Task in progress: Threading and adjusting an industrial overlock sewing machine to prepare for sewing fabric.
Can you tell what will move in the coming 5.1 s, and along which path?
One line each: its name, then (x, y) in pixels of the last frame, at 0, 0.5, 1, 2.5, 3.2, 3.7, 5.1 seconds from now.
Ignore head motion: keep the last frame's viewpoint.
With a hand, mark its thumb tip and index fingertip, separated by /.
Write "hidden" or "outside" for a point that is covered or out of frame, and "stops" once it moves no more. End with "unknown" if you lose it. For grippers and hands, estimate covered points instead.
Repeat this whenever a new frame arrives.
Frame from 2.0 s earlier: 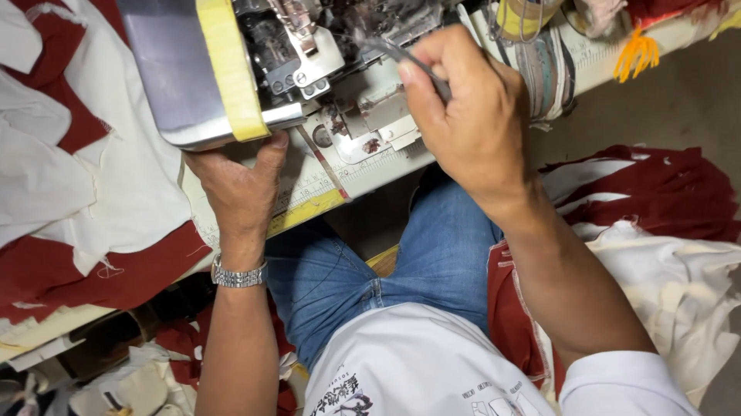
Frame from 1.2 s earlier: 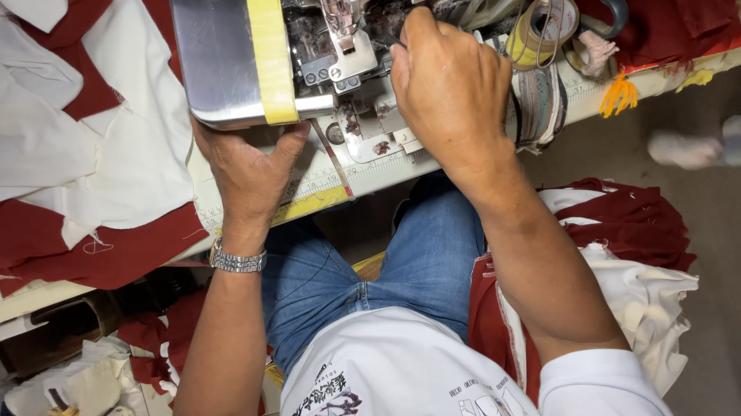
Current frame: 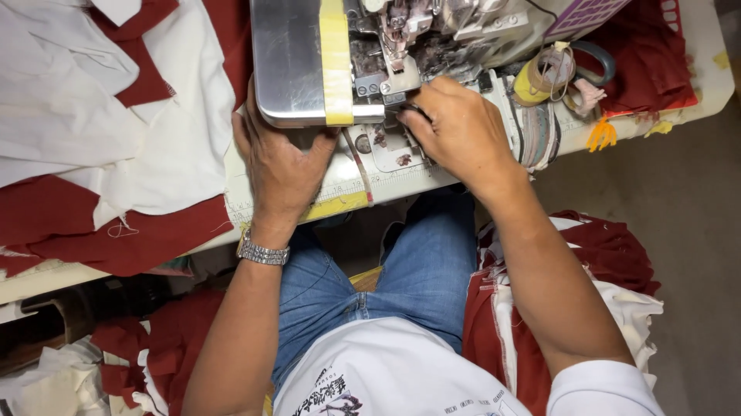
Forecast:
metal tweezers: (405, 110) (400, 132) (407, 136) (541, 202) (597, 208) (669, 161) hidden
hinged sewing machine front cover with yellow label: (438, 125) (438, 125) (438, 125) (438, 125) (491, 45) (486, 50) (486, 50)
left hand: (333, 127)/(265, 79) (315, 117)/(263, 78) (312, 132)/(261, 77) (355, 218)/(328, 178) (510, 132)/(450, 48) (443, 198)/(441, 157) (359, 173)/(296, 121)
right hand: (404, 114)/(414, 112) (419, 131)/(420, 127) (423, 133)/(430, 131) (541, 230)/(531, 207) (595, 211)/(581, 206) (677, 146)/(669, 133) (453, 216)/(455, 199)

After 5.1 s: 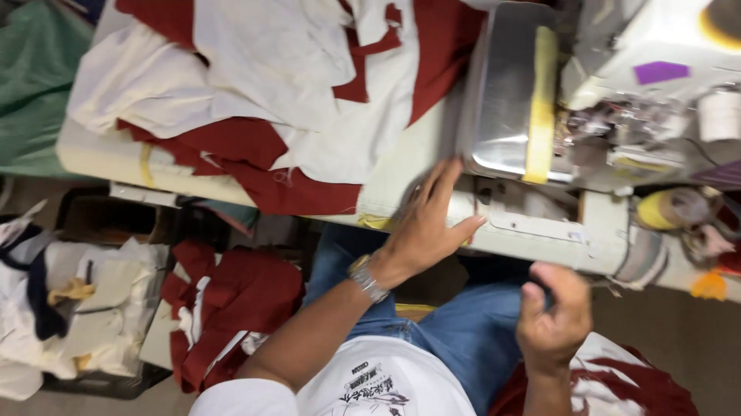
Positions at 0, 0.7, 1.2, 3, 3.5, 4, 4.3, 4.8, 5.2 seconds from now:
white shirt with red sleeves: (307, 75) (300, 64) (291, 62) (181, 42) outside (274, 96) (279, 90) (295, 89) (288, 89)
left hand: (482, 216)/(454, 157) (349, 169)/(315, 185) (228, 78)/(238, 93) outside outside (214, 196)/(219, 176) (391, 113)/(378, 124) (366, 159)/(373, 145) (437, 123)/(451, 122)
right hand: (546, 287)/(552, 274) (482, 311)/(477, 300) (452, 303)/(449, 288) (251, 171)/(266, 133) outside (438, 294)/(433, 284) (398, 275)/(392, 262) (444, 287)/(438, 276) (380, 195)/(394, 190)

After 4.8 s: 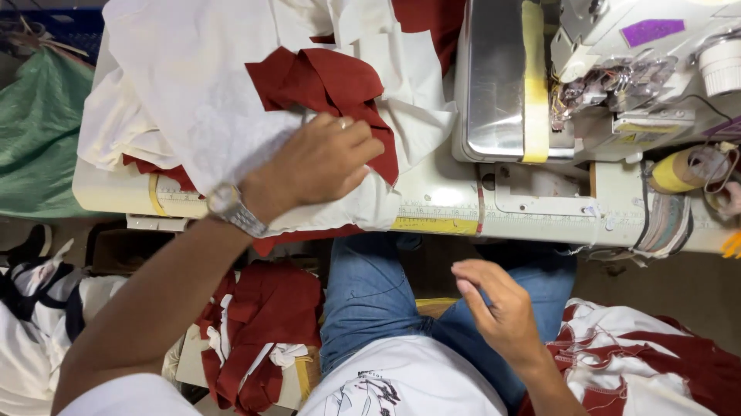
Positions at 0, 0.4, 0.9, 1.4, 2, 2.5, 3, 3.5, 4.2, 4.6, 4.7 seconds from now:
white shirt with red sleeves: (284, 104) (275, 106) (356, 172) (354, 138) (401, 172) (413, 209) (451, 187) (620, 367) (558, 262) (523, 251) (511, 248)
left hand: (363, 162)/(368, 148) (427, 118)/(441, 115) (410, 85)/(422, 97) (470, 148)/(491, 151) (526, 166)/(519, 152) (471, 140)/(482, 154) outside (432, 330)/(538, 367) (422, 231)/(432, 232) (406, 219)/(440, 217) (401, 211)/(440, 209)
right hand: (459, 280)/(451, 270) (382, 197)/(395, 189) (513, 223)/(502, 220) (469, 190)/(466, 171) (553, 191)/(549, 183) (522, 251)/(517, 238) (656, 277)/outside outside (731, 274)/(738, 264) (630, 281)/(654, 282) (624, 281)/(623, 272)

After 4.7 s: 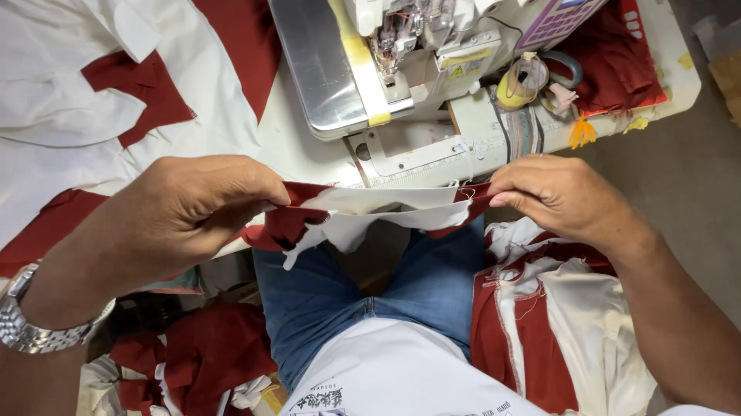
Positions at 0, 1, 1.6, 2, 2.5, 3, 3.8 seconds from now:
white shirt with red sleeves: (376, 214) (387, 217) (241, 157) (177, 175) (157, 173) (164, 174) (214, 154)
left hand: (253, 219)/(290, 203) (212, 180)/(231, 182) (174, 20)/(177, 6) (319, 121)/(329, 133) (356, 144)/(357, 148) (355, 201)/(350, 181) (340, 26)/(340, 33)
right hand: (492, 203)/(490, 195) (547, 237)/(533, 235) (390, 192)/(388, 196) (408, 212)/(405, 195) (367, 163)/(372, 136) (370, 155)/(368, 152) (403, 85)/(417, 95)

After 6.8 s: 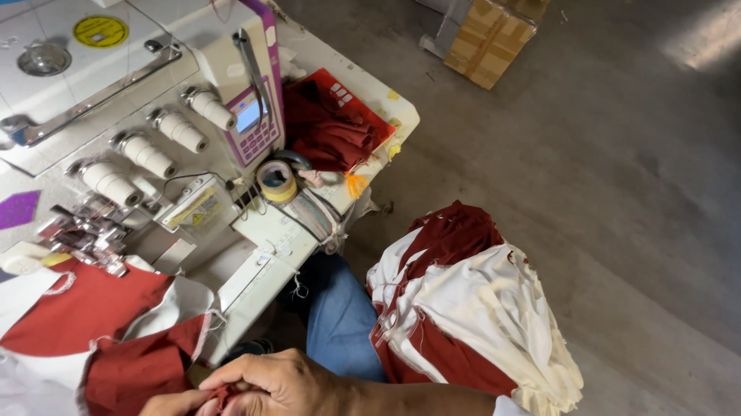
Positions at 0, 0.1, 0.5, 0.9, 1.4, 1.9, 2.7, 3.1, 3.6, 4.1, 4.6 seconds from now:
white shirt with red sleeves: (81, 335) (81, 335) (81, 335) outside outside stops
red fabric collar band: (222, 399) (231, 399) outside (226, 353) (249, 369) (231, 384) (183, 392) (231, 397) (244, 387) (283, 380) (209, 397)
left hand: (219, 409)/(224, 400) (216, 396)/(228, 393) (207, 409)/(204, 404) (89, 313)/(79, 292) (158, 350)/(167, 335) (215, 374)/(222, 360) (172, 395)/(183, 380) (183, 399)/(184, 392) (210, 370)/(223, 354) (261, 399)/(254, 362) (188, 412)/outside
right hand: (226, 403)/(213, 381) (227, 400)/(220, 393) (237, 385)/(234, 384) (212, 333)/(217, 335) (233, 343)/(237, 336) (233, 365)/(215, 319) (197, 371)/(211, 351) (234, 382)/(238, 380) (247, 389)/(254, 392) (283, 374)/(266, 364) (257, 388)/(268, 370)

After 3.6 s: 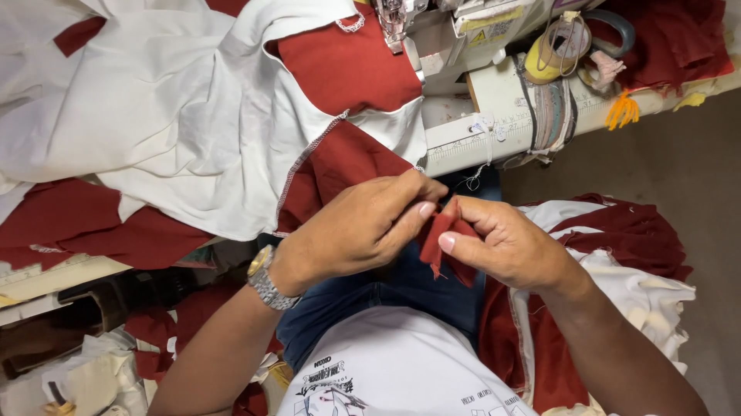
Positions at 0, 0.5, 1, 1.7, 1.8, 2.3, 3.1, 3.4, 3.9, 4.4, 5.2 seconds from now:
white shirt with red sleeves: (243, 116) (243, 116) (243, 116) (243, 116) (243, 116) (267, 79) (244, 79) (139, 138) stops
red fabric collar band: (446, 243) (471, 260) (425, 230) (402, 161) (382, 107) (380, 96) (360, 66) (347, 67) (406, 153) (396, 118) (382, 144)
left hand: (431, 207)/(438, 201) (445, 262)/(455, 227) (412, 231)/(388, 236) (374, 114)/(363, 109) (375, 57)/(365, 58) (368, 20)/(360, 29) outside (256, 50)/(316, 38) (382, 136)/(386, 141) (339, 100)/(346, 124) (316, 169)/(320, 213)
right hand: (434, 244)/(436, 250) (459, 253)/(448, 234) (450, 250)/(462, 242) (435, 143)/(429, 156) (420, 107)/(415, 125) (414, 106)/(422, 131) (417, 89)/(425, 73) (372, 150)/(377, 102) (402, 169)/(421, 120) (417, 134)/(423, 127) (410, 205)/(381, 181)

